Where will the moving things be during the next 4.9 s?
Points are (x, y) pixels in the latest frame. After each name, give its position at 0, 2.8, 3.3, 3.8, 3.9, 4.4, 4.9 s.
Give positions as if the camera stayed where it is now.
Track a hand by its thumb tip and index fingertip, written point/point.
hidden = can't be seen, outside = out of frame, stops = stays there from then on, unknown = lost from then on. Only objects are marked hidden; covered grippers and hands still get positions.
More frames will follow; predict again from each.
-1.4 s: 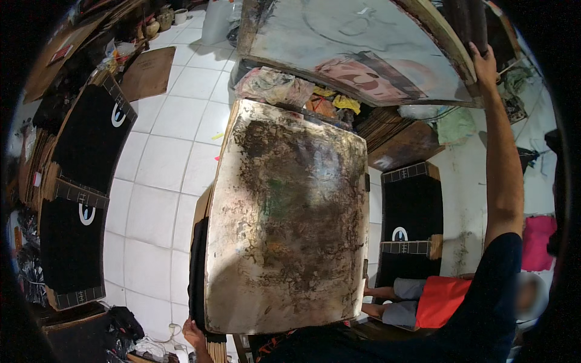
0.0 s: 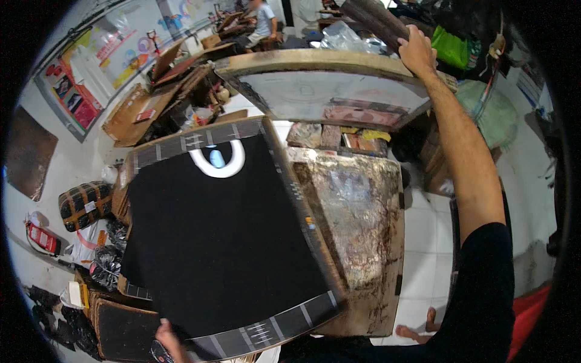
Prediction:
wooden screen printing frame: (322, 91) hidden hidden (360, 120) (348, 120) (340, 202) (331, 208)
ink-stained squeegee: (377, 22) hidden hidden hidden hidden (361, 234) (357, 207)
board with black printed shirt: (227, 240) (329, 236) (342, 232) (339, 239) (330, 280) stops
left hand: (163, 318)/(171, 327) (355, 177)/(341, 161) (374, 211)/(372, 192) (391, 288)/(395, 266) (392, 277)/(392, 255) (289, 245)/(300, 245) (301, 268)/(296, 274)

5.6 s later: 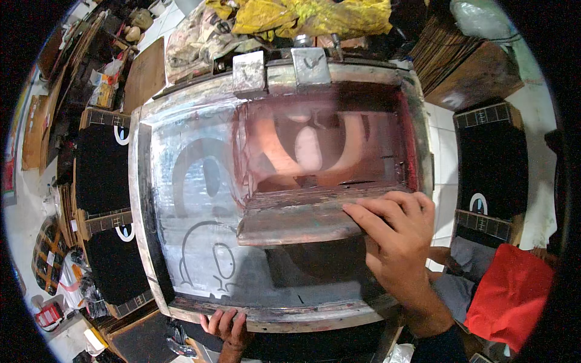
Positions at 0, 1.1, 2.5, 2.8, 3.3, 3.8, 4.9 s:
wooden screen printing frame: (277, 195) (274, 200) (279, 194) (282, 195) (278, 201) (277, 209) (279, 204)
ink-stained squeegee: (322, 221) (321, 221) (332, 211) (333, 182) (340, 173) (334, 194) (330, 219)
left hand: (245, 319)/(240, 315) (259, 340)/(239, 324) (253, 319)/(242, 306) (255, 316)/(242, 300) stops
right hand: (371, 236)/(353, 206) (373, 240)/(355, 211) (338, 219)/(332, 197) (331, 182)/(336, 170) (335, 178)/(335, 150) (331, 200)/(334, 175) (328, 225)/(329, 205)

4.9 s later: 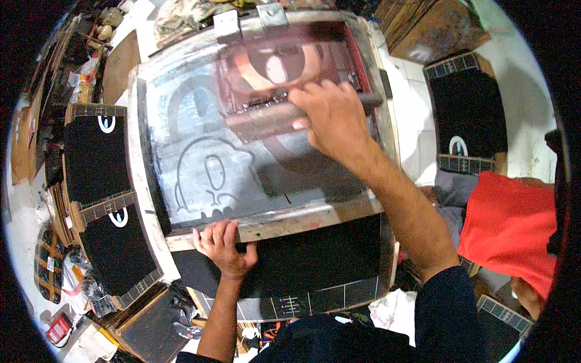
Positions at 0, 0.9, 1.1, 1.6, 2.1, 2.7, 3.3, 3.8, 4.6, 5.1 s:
wooden screen printing frame: (259, 127) (255, 127) (252, 127) (253, 126) (255, 123) (254, 126) (249, 125) (99, 141) outside outside
ink-stained squeegee: (300, 112) (284, 42) (285, 42) (284, 37) (304, 108) (302, 90) (275, 19) (275, 19) hidden hidden
left hand: (250, 239)/(235, 221) (257, 239)/(242, 224) (256, 240)/(242, 225) (257, 240)/(242, 224) (257, 238)/(240, 221) (250, 243)/(238, 225) (251, 245)/(240, 227) (151, 244)/(92, 242) (224, 287)/(221, 284) (125, 320)/(125, 320)
right hand: (300, 122)/(297, 102) (288, 51)/(281, 38) (286, 53)/(281, 38) (286, 46)/(280, 29) (305, 109)/(299, 99) (315, 99)/(300, 79) (313, 59)/(314, 29) unknown

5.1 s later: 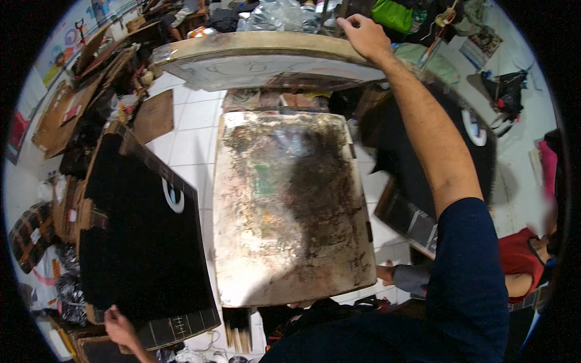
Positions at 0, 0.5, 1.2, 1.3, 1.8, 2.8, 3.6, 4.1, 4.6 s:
wooden screen printing frame: (277, 64) (280, 66) (284, 64) (281, 64) (282, 77) (279, 171) (275, 174) (278, 171) (279, 169)
ink-stained squeegee: hidden hidden hidden hidden hidden (300, 115) (302, 121) (311, 155) (309, 147)
board with black printed shirt: (145, 240) (155, 236) (289, 213) (287, 214) (290, 202) (299, 187) stops
left hand: (111, 308)/(109, 312) (101, 336)/(108, 340) (221, 274)/(210, 280) (220, 274)/(208, 279) (225, 251)/(201, 247) (273, 243)/(269, 224) (273, 248)/(270, 226) (271, 241)/(270, 221) (270, 235)/(271, 218)
right hand: (338, 22)/(346, 21) (335, 24)/(344, 23) (338, 16)/(346, 20) (338, 12)/(346, 17) (346, 40)/(350, 37) (298, 124)/(300, 113) (305, 129)/(302, 118) (313, 161)/(310, 153) (313, 150)/(308, 139)

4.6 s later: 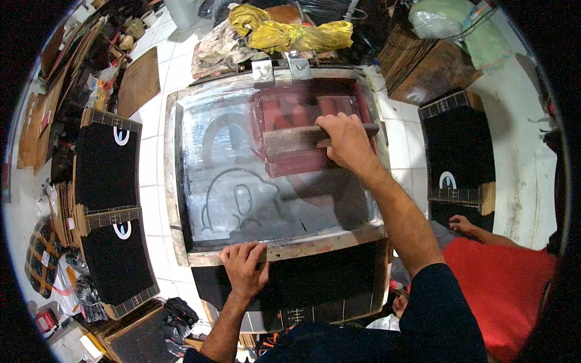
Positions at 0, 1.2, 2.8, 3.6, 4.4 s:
wooden screen printing frame: (275, 165) (207, 39) (226, 5) outside (228, 12)
board with black printed shirt: hidden hidden (108, 297) (276, 233) (287, 220)
left hand: (265, 260)/(263, 244) (184, 263)/(181, 266) (80, 361)/outside (204, 290)/(198, 303) (214, 283)/(199, 284)

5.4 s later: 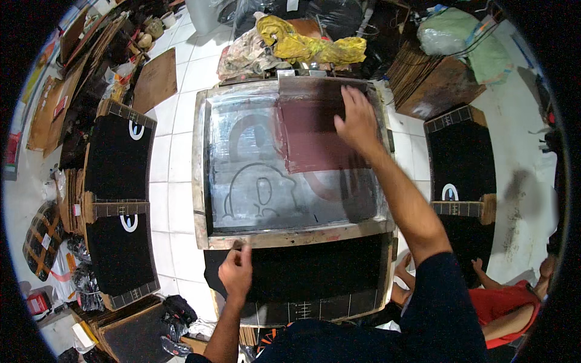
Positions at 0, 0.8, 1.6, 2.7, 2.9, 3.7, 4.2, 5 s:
wooden screen printing frame: (292, 163) (289, 164) (291, 164) (295, 162) (296, 163) (282, 30) (291, 5) (288, 11)
ink-stained squeegee: (322, 90) (329, 114) (335, 157) (317, 88) (325, 89) hidden hidden hidden
board with black printed shirt: hidden hidden hidden hidden hidden hidden (236, 248) (133, 271)
left hand: (250, 246)/(243, 263) (264, 258)/(249, 237) (263, 255)/(251, 235) (254, 252)/(249, 236) (258, 250)/(251, 235) (216, 280)/(215, 280) (236, 309)/(232, 306) (102, 329)/(104, 330)
right hand: (336, 113)/(344, 85) (332, 119)/(328, 108) (337, 162)/(333, 151) (319, 90)/(316, 71) (333, 140)/(336, 119) outside outside outside

